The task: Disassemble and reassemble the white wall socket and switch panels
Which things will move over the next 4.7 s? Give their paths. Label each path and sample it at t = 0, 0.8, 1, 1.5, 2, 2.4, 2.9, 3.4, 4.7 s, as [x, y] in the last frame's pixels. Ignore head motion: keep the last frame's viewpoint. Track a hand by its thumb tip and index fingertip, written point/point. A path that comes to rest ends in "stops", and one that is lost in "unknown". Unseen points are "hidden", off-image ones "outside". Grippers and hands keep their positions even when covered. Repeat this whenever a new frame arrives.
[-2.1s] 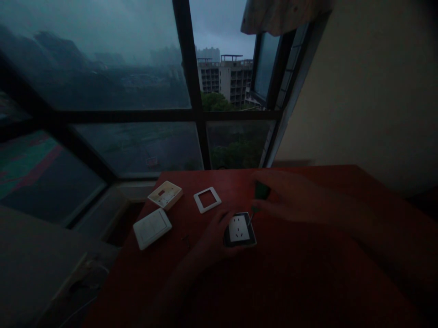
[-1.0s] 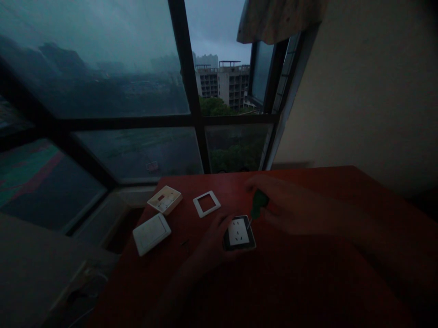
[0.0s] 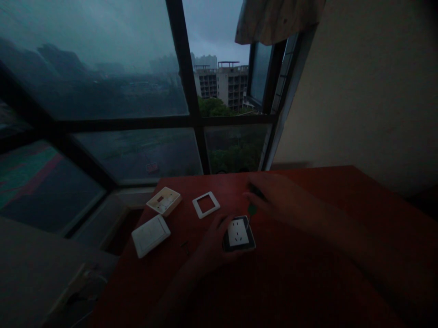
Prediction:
green-handled screwdriver: [254, 204] [255, 200] [255, 199] [252, 201] [252, 197] [253, 198] [253, 198] [264, 194] [280, 219]
left hand: [240, 254]/[236, 217] [239, 247]/[232, 214] [239, 246]/[232, 215] [240, 247]/[233, 215] [239, 247]/[233, 215] [239, 247]/[233, 215] [240, 247]/[233, 215] [242, 228]/[245, 222] [251, 217]/[249, 208]
right hand: [250, 196]/[247, 193] [255, 194]/[248, 185] [252, 193]/[250, 186] [248, 192]/[246, 188] [250, 193]/[243, 186] [249, 195]/[241, 185] [249, 195]/[245, 185] [266, 189]/[258, 183] [293, 212]/[292, 210]

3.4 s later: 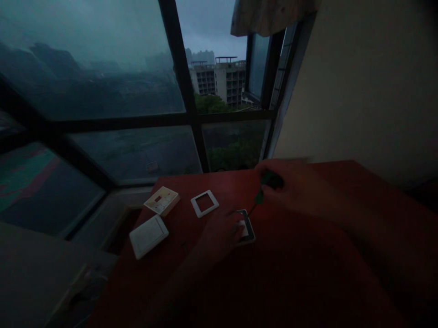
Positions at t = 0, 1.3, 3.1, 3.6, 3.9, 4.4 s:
green-handled screwdriver: [262, 192] [279, 217] stops
left hand: [241, 226]/[245, 220] [251, 215]/[249, 206] unknown
right hand: [265, 188]/[256, 181] [293, 209]/[291, 207] stops

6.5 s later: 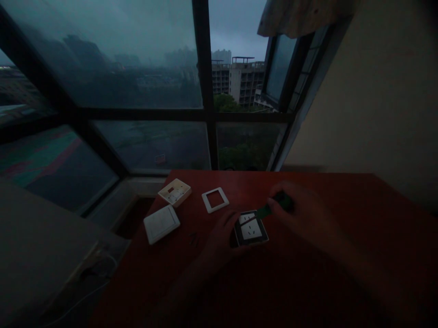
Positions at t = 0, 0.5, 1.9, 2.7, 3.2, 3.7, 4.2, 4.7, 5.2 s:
green-handled screwdriver: [266, 210] [262, 210] [247, 207] [249, 203] stops
right hand: [272, 200]/[271, 200] [266, 201]/[265, 202] [234, 187]/[241, 190] [245, 209]/[230, 194] [248, 198]/[244, 189] [250, 190]/[251, 185] [256, 205]/[243, 198] [255, 204]/[247, 199] [254, 200]/[245, 195]

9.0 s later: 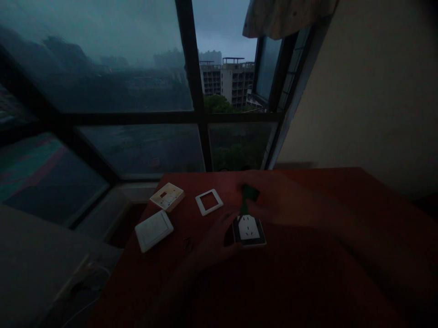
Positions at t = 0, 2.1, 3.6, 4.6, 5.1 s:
green-handled screwdriver: [246, 203] [282, 216] [270, 214] [260, 218] [263, 214]
white socket module with dark border: [248, 229] [243, 229] [247, 218] [243, 215] [246, 212]
right hand: [251, 201]/[239, 196] [299, 203]/[298, 204] [258, 219]/[254, 216] [254, 220]/[249, 215] [255, 214]/[252, 209]

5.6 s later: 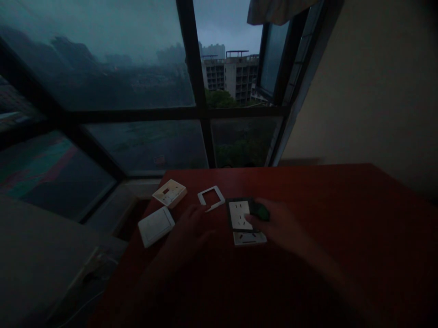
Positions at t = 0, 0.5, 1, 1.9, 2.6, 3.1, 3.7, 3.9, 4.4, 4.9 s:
green-handled screwdriver: [261, 212] [268, 214] [280, 207] [240, 202] [264, 210] [266, 238] [269, 244] [270, 249] [258, 236] [259, 234]
white socket module with dark border: [240, 215] [229, 227] [229, 237] [233, 238] [233, 238] [232, 238] [235, 243] [236, 245] [237, 241] [238, 238]
white square cover frame: [211, 199] [211, 199] [211, 199] [211, 199] [242, 195] [230, 235] [234, 238] [235, 240] [237, 239] [238, 236]
cream plastic mounting box: [249, 234] [251, 227] [261, 209] [206, 185] [199, 201] stops
left hand: [213, 230]/[212, 208] [229, 245]/[232, 207] [228, 257]/[230, 219] [210, 197]/[205, 174] [190, 214]/[204, 194] [220, 237]/[227, 215] [231, 263]/[238, 224] [230, 262]/[241, 229] [232, 261]/[239, 224] [233, 260]/[236, 223]
right hand: [249, 216]/[247, 215] [260, 217]/[258, 214] [274, 211]/[268, 199] [234, 207]/[227, 200] [246, 209]/[247, 207] [250, 254]/[245, 249] [255, 258]/[248, 253] [256, 263]/[249, 257] [253, 247]/[244, 238] [253, 247]/[243, 232]

